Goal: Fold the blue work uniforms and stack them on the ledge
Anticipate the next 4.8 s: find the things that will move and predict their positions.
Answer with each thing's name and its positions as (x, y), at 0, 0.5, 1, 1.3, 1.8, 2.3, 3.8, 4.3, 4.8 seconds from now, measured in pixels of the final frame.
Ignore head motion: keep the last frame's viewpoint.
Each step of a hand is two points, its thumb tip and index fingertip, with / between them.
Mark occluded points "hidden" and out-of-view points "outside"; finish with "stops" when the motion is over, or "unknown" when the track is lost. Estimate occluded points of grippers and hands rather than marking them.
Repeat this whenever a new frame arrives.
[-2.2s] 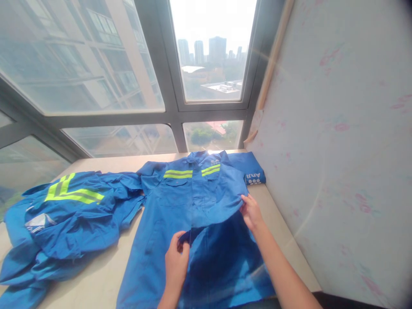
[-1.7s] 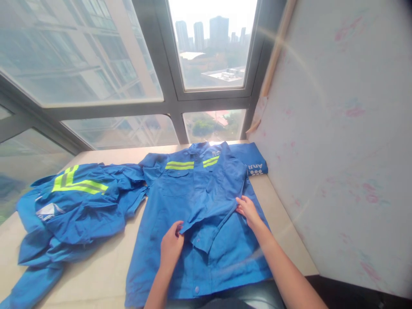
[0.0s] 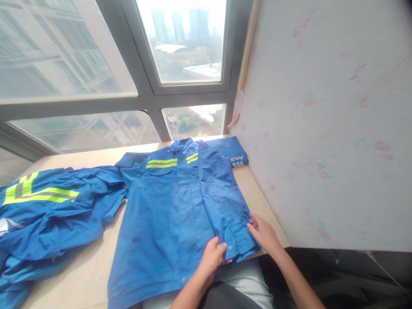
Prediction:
blue work jacket with yellow chest stripes: (182, 206) (183, 206) (183, 206) (183, 206) (186, 206) (186, 203) (182, 212) (187, 205) (184, 197)
left hand: (232, 243)/(229, 242) (233, 250)/(232, 246) (222, 257)/(221, 262) (228, 234)/(230, 221) (230, 238)/(230, 217) (231, 243)/(230, 220) (117, 249)/(119, 250) (129, 189)/(130, 187) (128, 160)/(129, 161)
right hand: (251, 223)/(248, 216) (251, 218)/(250, 207) (249, 219)/(244, 212) (232, 224)/(226, 213) (224, 178)/(221, 172) (212, 157)/(215, 154) (192, 223)/(187, 214) (166, 223)/(161, 215) (165, 223)/(160, 214)

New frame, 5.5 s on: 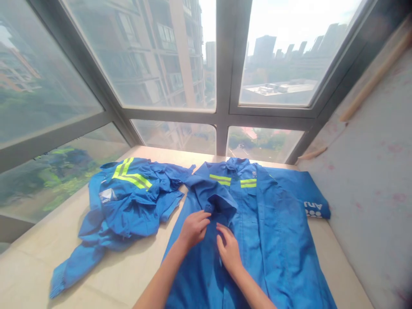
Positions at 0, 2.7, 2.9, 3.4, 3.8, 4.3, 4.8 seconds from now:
blue work jacket with yellow chest stripes: (239, 230) (231, 223) (235, 227) (240, 244) (242, 254) stops
left hand: (203, 223)/(210, 224) (182, 213)/(180, 209) (189, 260)/(189, 253) (206, 274)/(203, 268) (174, 290)/(171, 275) (170, 292)/(166, 280) (158, 297)/(158, 276)
right hand: (222, 238)/(218, 228) (222, 193)/(224, 192) (230, 249)/(227, 244) (228, 272)/(218, 266) (198, 305)/(191, 308) outside/(182, 296) (184, 308)/(180, 308)

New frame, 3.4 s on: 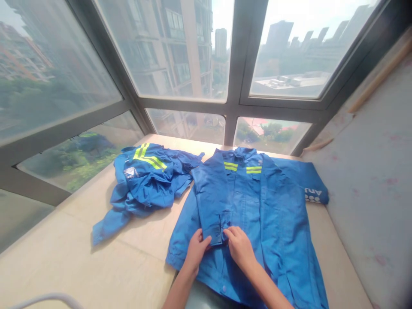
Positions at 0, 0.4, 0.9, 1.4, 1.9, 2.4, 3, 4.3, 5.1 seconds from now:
left hand: (213, 235)/(211, 232) (188, 244)/(184, 236) (184, 246)/(180, 239) (175, 246)/(174, 235) (174, 244)/(172, 236) (178, 243)/(176, 232) (204, 265)/(207, 251) (241, 263)/(244, 254) outside
right hand: (231, 237)/(223, 233) (207, 255)/(201, 257) (201, 263)/(194, 249) (196, 256)/(192, 256) (188, 270)/(188, 246) (199, 271)/(199, 246) (297, 277)/(292, 258) (312, 282)/(300, 269) (322, 294)/(315, 295)

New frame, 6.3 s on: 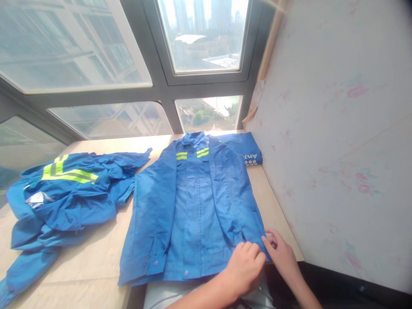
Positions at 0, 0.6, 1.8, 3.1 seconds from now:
left hand: (260, 268)/(259, 263) (250, 271)/(249, 245) (254, 244)/(250, 228) unknown
right hand: (263, 237)/(264, 233) (263, 244)/(263, 234) (253, 220)/(255, 233) (216, 155)/(218, 154)

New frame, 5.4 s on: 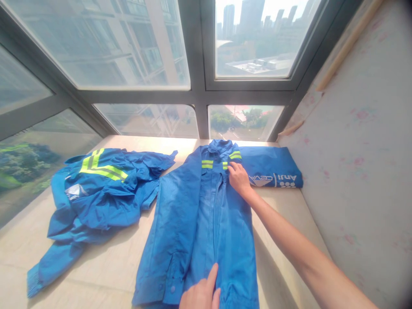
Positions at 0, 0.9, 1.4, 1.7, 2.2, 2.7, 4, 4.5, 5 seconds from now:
blue work jacket with yellow chest stripes: (205, 216) (203, 219) (201, 225) (201, 225) (201, 225) (201, 225) (201, 225) (201, 226) (197, 227)
left hand: (213, 290)/(217, 267) (237, 269)/(241, 246) (237, 275)/(239, 255) (237, 276)/(239, 255) (236, 277)/(239, 255) (237, 278)/(240, 255) (153, 273)/(151, 268) (146, 271)/(150, 261) unknown
right hand: (232, 173)/(227, 170) (223, 205)/(225, 194) (224, 218)/(224, 205) unknown

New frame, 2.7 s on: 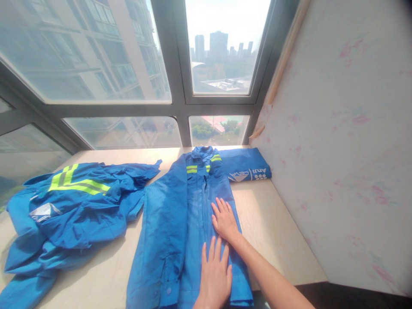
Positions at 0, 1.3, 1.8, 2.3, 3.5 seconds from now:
left hand: (229, 265)/(229, 243) (146, 282)/(143, 280) (137, 283)/(140, 274) unknown
right hand: (213, 216)/(212, 203) (199, 237)/(190, 227) (171, 305)/(166, 303) outside/(163, 303) (143, 202)/(147, 193)

